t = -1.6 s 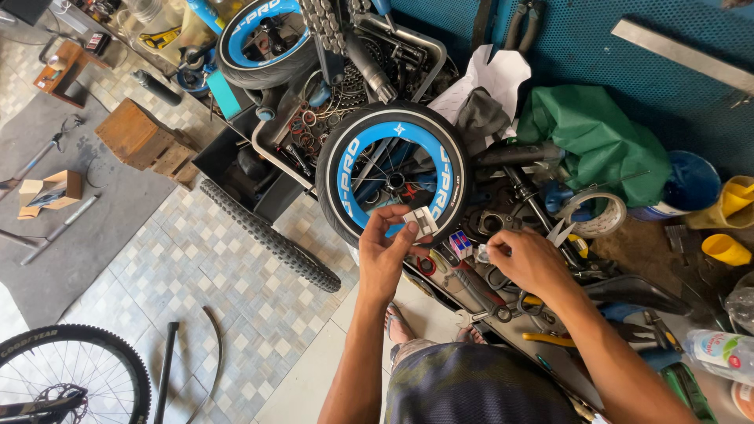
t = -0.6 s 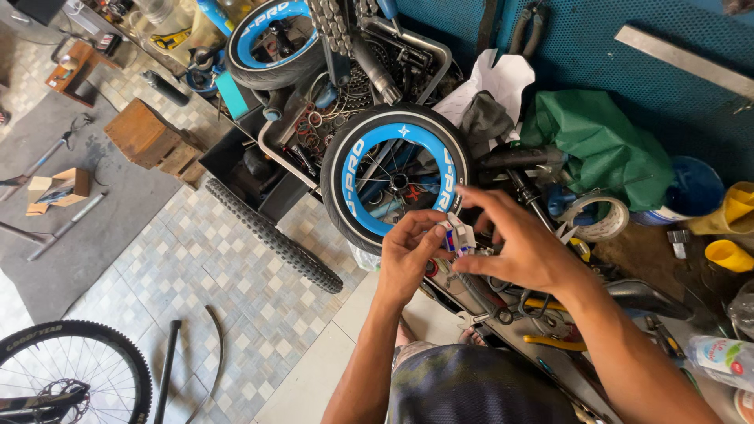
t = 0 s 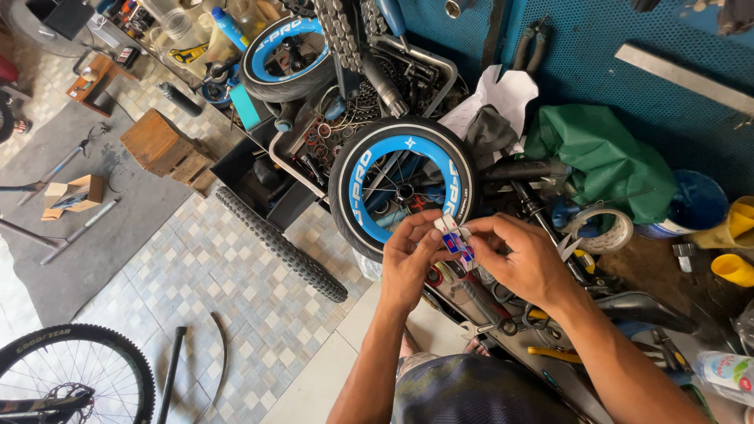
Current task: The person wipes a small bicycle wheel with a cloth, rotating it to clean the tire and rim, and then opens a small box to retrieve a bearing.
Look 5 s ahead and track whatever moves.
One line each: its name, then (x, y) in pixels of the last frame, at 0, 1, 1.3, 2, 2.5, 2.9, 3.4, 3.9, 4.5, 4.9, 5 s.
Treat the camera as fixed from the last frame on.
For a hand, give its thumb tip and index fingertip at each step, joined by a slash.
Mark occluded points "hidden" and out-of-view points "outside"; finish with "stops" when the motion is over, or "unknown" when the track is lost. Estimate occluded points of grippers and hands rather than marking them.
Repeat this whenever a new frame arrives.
small blue, pink and white bearing box: (451, 228) (448, 236) (451, 241) (450, 237) (445, 234) (446, 233) (462, 243) (469, 266) (450, 262) (457, 259) (459, 258)
small blue, pink and white bearing box: (443, 230) (443, 242) (446, 247) (442, 243) (441, 241) (439, 239) (451, 241) (458, 267) (441, 266) (445, 264) (447, 262)
left hand: (437, 230)/(440, 213) (440, 244)/(442, 226) (446, 249)/(442, 226) (429, 233)/(439, 221) (430, 236)/(445, 217) (431, 232)/(447, 224) (454, 264)/(445, 208) (459, 288)/(453, 240) (438, 265)/(435, 234) (426, 244)/(442, 247) (435, 257)/(446, 245)
right hand: (473, 245)/(468, 228) (461, 266)/(472, 241) (468, 260)/(469, 245) (465, 243)/(461, 225) (463, 238)/(464, 218) (459, 250)/(463, 226) (480, 240)/(476, 226) (473, 284)/(462, 241) (465, 285)/(451, 234) (461, 292)/(452, 230) (463, 291)/(455, 230)

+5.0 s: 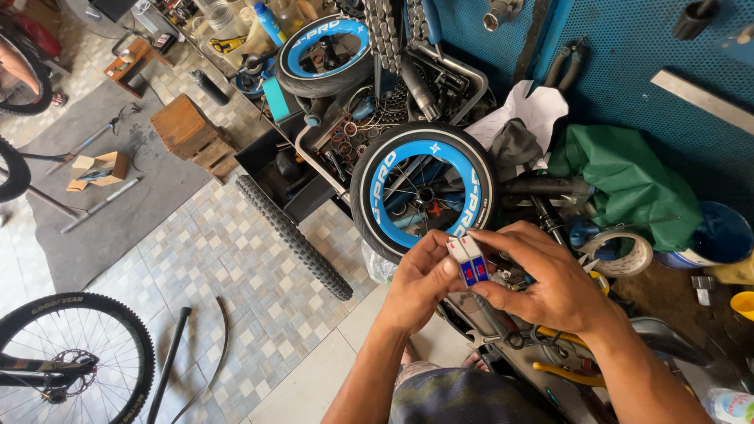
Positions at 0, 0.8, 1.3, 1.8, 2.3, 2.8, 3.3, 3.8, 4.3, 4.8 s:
small blue, pink and white bearing box: (475, 260) (470, 224) (489, 231) (499, 244) (499, 247) (506, 249) (491, 243) (492, 240) (480, 239) (480, 240)
small blue, pink and white bearing box: (463, 264) (460, 229) (477, 232) (484, 246) (486, 249) (491, 250) (476, 246) (479, 242) (467, 242) (467, 242)
black-handled scissors: (583, 266) (583, 266) (583, 266) (582, 271) (578, 301) (591, 309) (615, 278) (589, 286) (538, 296) (527, 309)
left hand: (452, 257)/(462, 248) (468, 226)/(474, 206) (495, 257)/(488, 213) (509, 268)/(495, 226) (509, 269)/(497, 228) (509, 270)/(494, 229) (498, 264)/(481, 225) (495, 262)/(480, 223) (479, 254)/(467, 226) (472, 255)/(463, 222)
right hand: (477, 293)/(473, 232) (557, 236)/(570, 197) (527, 318)/(548, 285) (536, 321)/(554, 289) (565, 345)/(574, 293) (578, 329)/(572, 316) (612, 306)/(648, 274) (578, 316)/(570, 266) (555, 343)/(528, 296) (552, 347)/(514, 323)

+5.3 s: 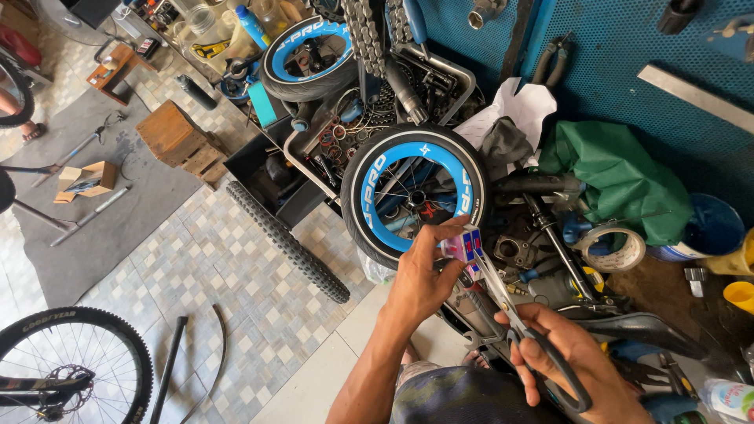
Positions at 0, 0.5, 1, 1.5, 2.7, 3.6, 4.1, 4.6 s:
small blue, pink and white bearing box: (475, 244) (473, 249) (476, 246) (471, 245) (531, 275) (523, 255) (524, 242) (525, 251)
small blue, pink and white bearing box: (462, 246) (462, 253) (463, 248) (460, 246) (446, 217) (468, 248) (475, 254) (440, 225)
black-handled scissors: (515, 318) (501, 311) (535, 274) (526, 270) (519, 237) stops
left hand: (462, 259)/(457, 229) (462, 265)/(453, 239) (481, 270)/(459, 223) (476, 265)/(463, 229) (454, 229)/(456, 203) (499, 252)/(498, 253) (504, 253)/(500, 249) (466, 212)/(464, 214)
right hand: (522, 336)/(501, 316) (499, 331)/(488, 307) (529, 297)/(550, 251) (542, 282)/(540, 267) (538, 278)/(523, 257) (541, 258)/(530, 237) (527, 257)/(522, 219) (541, 254)/(518, 230)

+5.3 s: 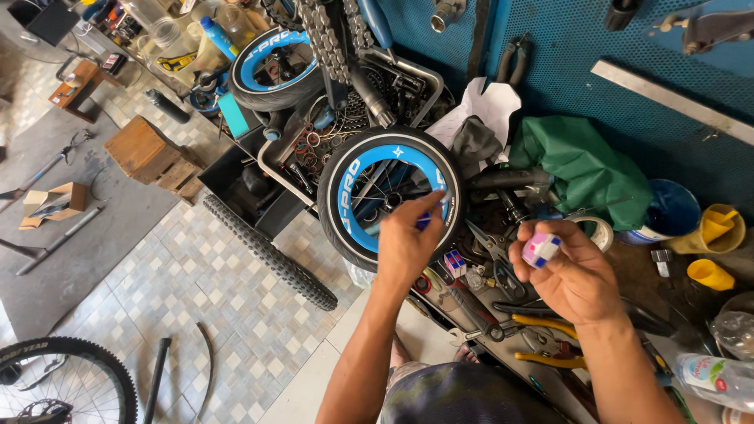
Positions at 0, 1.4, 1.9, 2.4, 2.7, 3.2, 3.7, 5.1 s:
small blue, pink and white bearing box: (541, 250) (482, 230) (488, 237) (487, 238) (488, 246) (488, 243) (490, 243) (519, 315)
small blue, pink and white bearing box: (424, 219) (461, 233) (455, 245) (456, 258) (457, 258) (464, 260) (471, 262) hidden
left hand: (441, 210)/(441, 191) (502, 242)/(470, 221) (492, 251)/(482, 232) (492, 260)/(474, 208) (496, 269)/(489, 222) (485, 259)/(483, 223) (490, 258)/(487, 222) (529, 329)/(511, 294)
right hand: (553, 254)/(543, 227) (501, 256)/(491, 215) (505, 248)/(505, 232) (509, 244)/(512, 223) (509, 251)/(508, 223) (488, 259)/(499, 239) (488, 255)/(503, 248) (515, 296)/(492, 296)

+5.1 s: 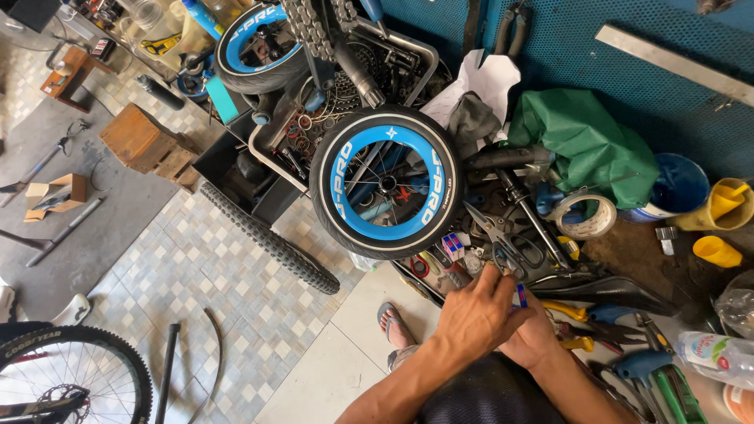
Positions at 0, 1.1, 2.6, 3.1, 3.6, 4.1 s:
small blue, pink and white bearing box: (521, 296) (525, 292) (490, 250) (485, 258) (481, 269) (488, 252)
small blue, pink and white bearing box: hidden (344, 272) (350, 252) (452, 262) (448, 267) (456, 248)
left hand: (530, 312)/(511, 276) (380, 255)/(343, 238) (379, 236)/(337, 211) (478, 278)/(491, 234) (476, 288)/(489, 250) (480, 278)/(496, 237)
right hand: (517, 277)/(493, 278) (517, 254)/(515, 276) (510, 256)/(492, 232) (510, 274)/(509, 241) (489, 302)/(491, 270) (504, 271)/(496, 254)

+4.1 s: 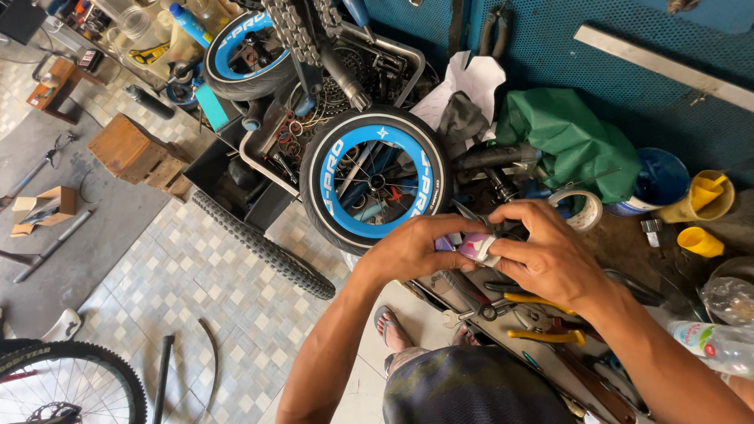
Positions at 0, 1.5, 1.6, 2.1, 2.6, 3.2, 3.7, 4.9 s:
small blue, pink and white bearing box: (477, 247) hidden hidden hidden hidden (456, 226) hidden hidden
small blue, pink and white bearing box: (445, 243) (479, 182) (481, 198) stops
black-handled scissors: (470, 216) (470, 216) (470, 216) (470, 216) (497, 237) (510, 251) (479, 262) (498, 244)
bearing in clear plastic wrapper: hidden (521, 235) (511, 233) (500, 230) (466, 214) (446, 207) (456, 219) (447, 233)
left hand: (471, 274)/(485, 233) (505, 230)/(493, 196) (505, 239)/(505, 220) (485, 235)/(491, 229) (455, 216)/(456, 213) (435, 212)/(437, 207) (448, 220)/(447, 217) (440, 235)/(442, 228)
right hand: (494, 266)/(486, 250) (520, 251)/(515, 221) (519, 245)/(517, 222) (516, 234)/(511, 238) (507, 251)/(511, 222) (503, 291)/(502, 252) (471, 303)/(468, 269) (477, 269)/(490, 247)

